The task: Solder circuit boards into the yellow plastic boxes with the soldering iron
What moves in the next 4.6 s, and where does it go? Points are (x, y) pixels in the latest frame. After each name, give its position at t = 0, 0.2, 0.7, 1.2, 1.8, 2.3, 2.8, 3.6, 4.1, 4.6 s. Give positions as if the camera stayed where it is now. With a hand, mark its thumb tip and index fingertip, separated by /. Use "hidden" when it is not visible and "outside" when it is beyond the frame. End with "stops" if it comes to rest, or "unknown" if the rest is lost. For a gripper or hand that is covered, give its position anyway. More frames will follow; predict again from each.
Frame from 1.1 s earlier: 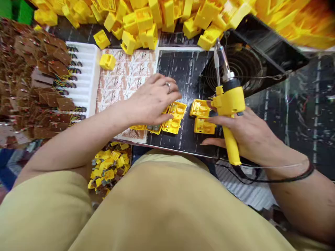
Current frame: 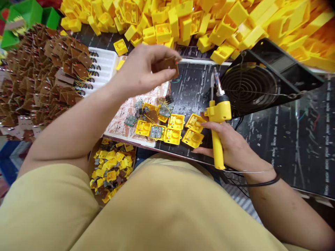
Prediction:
yellow soldering iron: (218, 119) (222, 118) (246, 138) (279, 149) (242, 156) hidden hidden (251, 154) (240, 154) (251, 153)
right hand: (194, 149)/(198, 125) (191, 148)/(201, 124) (215, 140)/(220, 144) (264, 169)/(282, 129) (224, 152)/(235, 157) unknown

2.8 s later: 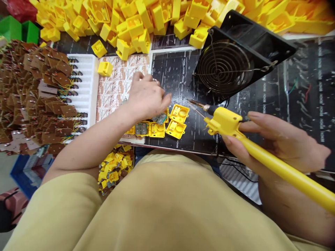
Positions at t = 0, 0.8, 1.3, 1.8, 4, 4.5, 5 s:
yellow soldering iron: hidden (228, 138) (218, 139) (229, 136) hidden (229, 124) (191, 115)
left hand: (168, 94)/(161, 100) (170, 106)/(171, 109) (170, 105)/(171, 110) (172, 105)/(172, 108) (165, 102)/(166, 103) (149, 90)/(148, 90) (139, 129)/(148, 129)

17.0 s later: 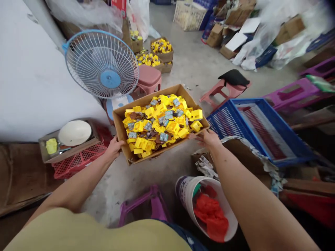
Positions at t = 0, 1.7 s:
left hand: (127, 142)/(125, 133) (200, 212)/(197, 209)
right hand: (201, 127)/(200, 130) outside

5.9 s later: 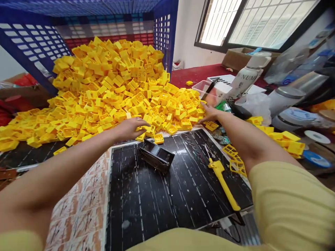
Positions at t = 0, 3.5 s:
heap of empty yellow plastic boxes: (123, 98) (128, 104)
left hand: (149, 131)/(151, 128) (173, 145)/(181, 147)

